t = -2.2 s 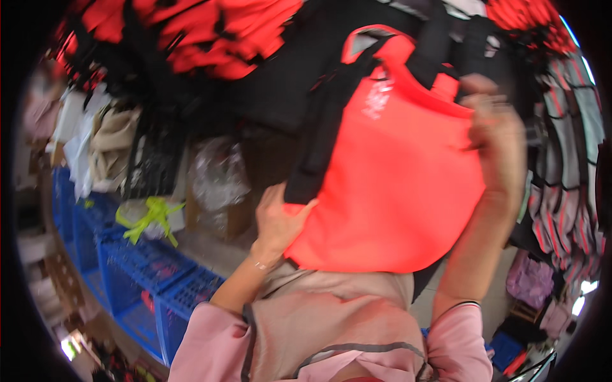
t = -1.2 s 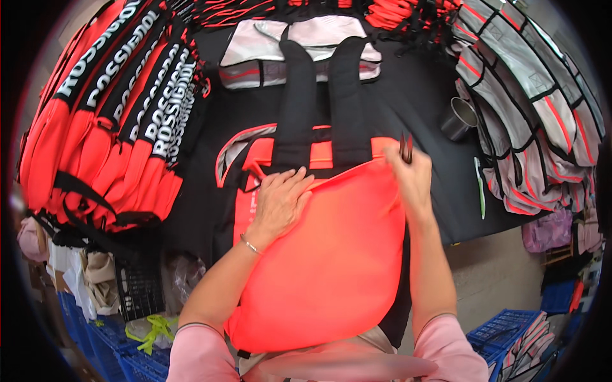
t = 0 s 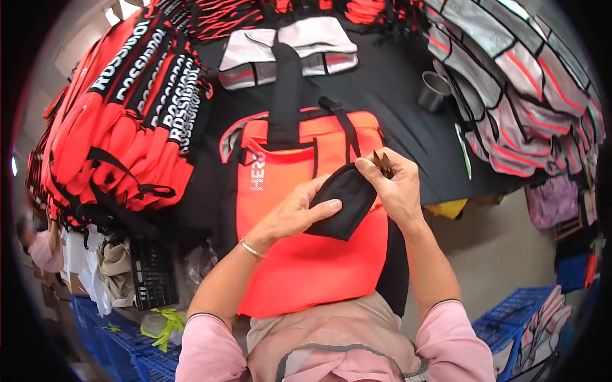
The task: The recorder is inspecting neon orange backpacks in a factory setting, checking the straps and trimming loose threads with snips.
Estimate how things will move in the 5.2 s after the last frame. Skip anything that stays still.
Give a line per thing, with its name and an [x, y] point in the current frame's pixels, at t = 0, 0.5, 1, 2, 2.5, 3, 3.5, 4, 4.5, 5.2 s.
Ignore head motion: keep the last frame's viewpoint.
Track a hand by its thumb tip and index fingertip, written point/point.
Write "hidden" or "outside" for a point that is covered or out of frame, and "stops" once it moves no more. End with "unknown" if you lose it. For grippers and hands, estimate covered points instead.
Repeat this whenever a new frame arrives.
black metal thread snips: [383, 165] [339, 207] [354, 241] [353, 244] [395, 247] [367, 276] [366, 260] [353, 247] [360, 282] [349, 276]
left hand: [342, 194]/[347, 176] [334, 249]/[336, 233] [333, 246]/[334, 235] [334, 248]/[336, 236] [329, 330]/[328, 306] [336, 328]/[328, 319] [330, 289]/[325, 277] [314, 286]/[316, 284] [311, 286]/[308, 284] [312, 283]/[309, 285]
right hand: [361, 160]/[370, 167] [343, 209]/[334, 214] [352, 248]/[358, 236] [351, 250]/[356, 240] [380, 244]/[385, 235] [349, 280]/[351, 283] [346, 264]/[348, 267] [335, 254]/[341, 260] [357, 287]/[363, 271] [354, 283]/[356, 270]

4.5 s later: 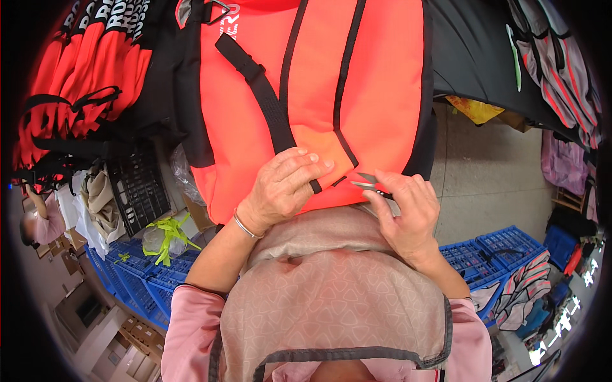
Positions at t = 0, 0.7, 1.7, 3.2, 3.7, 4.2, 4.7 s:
black metal thread snips: [375, 187] [360, 177] [372, 177] [363, 169] [371, 172] [375, 169] [370, 168]
left hand: [307, 187]/[303, 184] [308, 181]/[304, 184] [321, 180]/[333, 174] [318, 178]/[322, 179] [327, 188]/[340, 171] [325, 187]/[339, 176] [325, 188]/[338, 177]
right hand: [370, 193]/[381, 172] [366, 187]/[370, 170] [366, 186]/[379, 172] [355, 176]/[363, 169] [367, 182]/[378, 166] [367, 176]/[371, 170] [362, 176]/[367, 174]

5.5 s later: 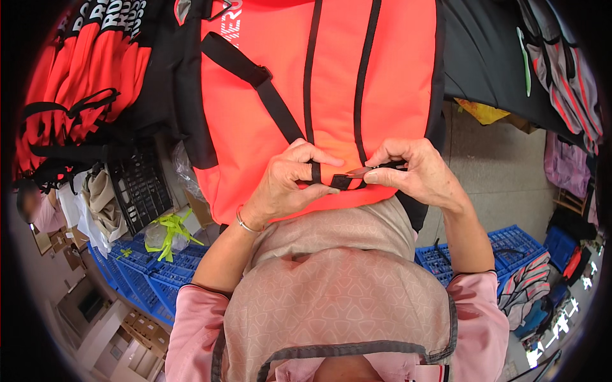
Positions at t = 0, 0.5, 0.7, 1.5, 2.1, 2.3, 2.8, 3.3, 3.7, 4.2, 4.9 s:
black metal thread snips: [373, 170] [400, 165] [374, 185] [388, 168] [358, 196] [410, 164] [372, 154] [370, 154] [366, 155] [362, 161] [373, 167]
left hand: [330, 193]/[341, 178] [344, 171]/[346, 152] [348, 166]/[350, 149] [346, 151]/[346, 139] [341, 145]/[343, 134] [344, 149]/[345, 136] [335, 147]/[347, 143] [336, 150]/[350, 143] [338, 149]/[348, 145] [335, 161]/[344, 163] [341, 164]/[352, 163]
right hand: [367, 177]/[373, 172] [379, 164]/[387, 131] [372, 170]/[370, 148] [377, 161]/[378, 146] [348, 187]/[347, 189] [385, 160]/[388, 155] [376, 167]/[386, 145] [373, 163]/[382, 147] [369, 165]/[378, 149] [368, 167]/[375, 154] [377, 181]/[385, 163]

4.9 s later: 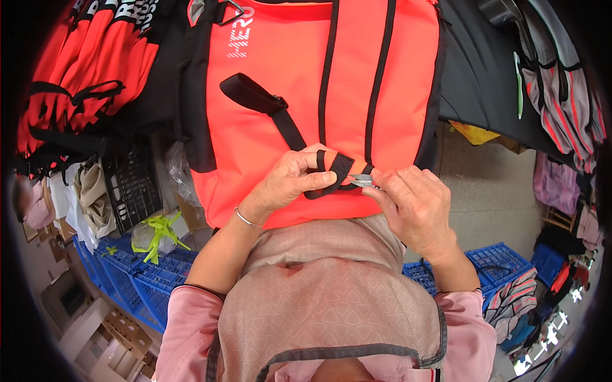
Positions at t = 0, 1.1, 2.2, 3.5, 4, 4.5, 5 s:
neon orange backpack with black straps: [322, 93] [320, 98] [320, 100] [317, 86] [320, 84] [318, 85] [296, 87]
black metal thread snips: [367, 181] [373, 185] [363, 192] outside outside outside [320, 13]
left hand: [337, 178]/[347, 177] [340, 181]/[348, 176] [343, 178]/[349, 169] [378, 85]/[363, 28] [288, 41]/[289, 16] [291, 35]/[282, 35] outside
right hand: [370, 195]/[380, 178] [374, 194]/[385, 183] [368, 200]/[379, 191] outside outside outside [301, 9]/[306, 20]

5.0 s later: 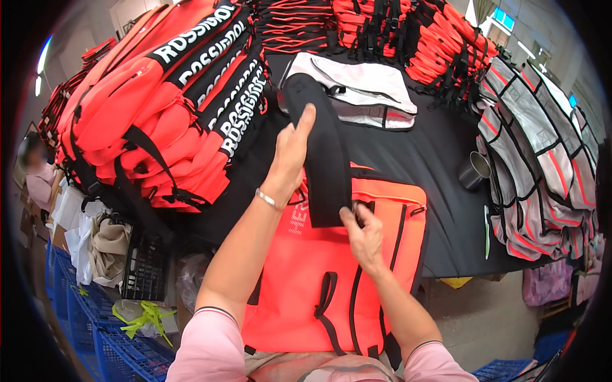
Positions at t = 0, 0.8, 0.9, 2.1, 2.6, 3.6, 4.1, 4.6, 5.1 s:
neon orange backpack with black straps: [335, 260] [345, 256] [345, 256] [345, 257] [345, 257] [341, 267] stops
black metal thread snips: [357, 212] [366, 254] [366, 253] [373, 298] [379, 296] [348, 337] [375, 296] [372, 314] [367, 327]
left hand: [307, 116]/[309, 117] [349, 293]/[351, 277] [348, 293]/[350, 278] [351, 305]/[358, 298] [353, 302]/[358, 294] [326, 314]/[320, 319] [341, 338]/[342, 324] [324, 323]/[320, 328] [325, 326]/[325, 327]
right hand: [347, 208]/[347, 214] [356, 257]/[349, 263] [357, 256]/[348, 264] [371, 301]/[375, 297] [375, 298]/[378, 296] [343, 339]/[349, 333] [359, 301]/[365, 302] [358, 316]/[364, 303] [368, 333]/[377, 325]

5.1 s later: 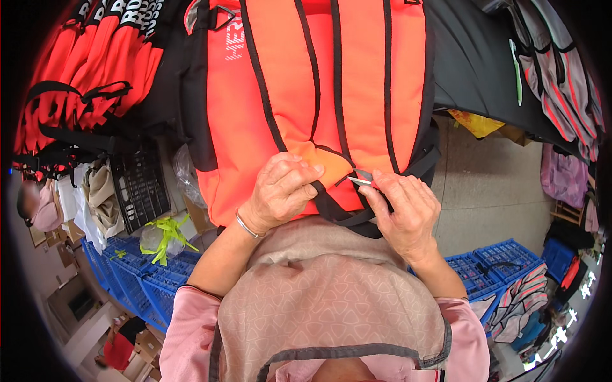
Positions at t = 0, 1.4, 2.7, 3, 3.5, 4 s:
black metal thread snips: [366, 180] [361, 183] [351, 167] [355, 165] [375, 149] [345, 169]
left hand: [310, 183]/[308, 184] [309, 183]/[311, 183] [323, 181]/[324, 161] [322, 185]/[322, 165] [320, 185]/[319, 167] [319, 190]/[314, 177]
right hand: [369, 188]/[379, 176] [361, 193]/[371, 176] [352, 177]/[366, 166] [350, 177]/[364, 166] [352, 161]/[359, 142] [346, 176]/[345, 163]

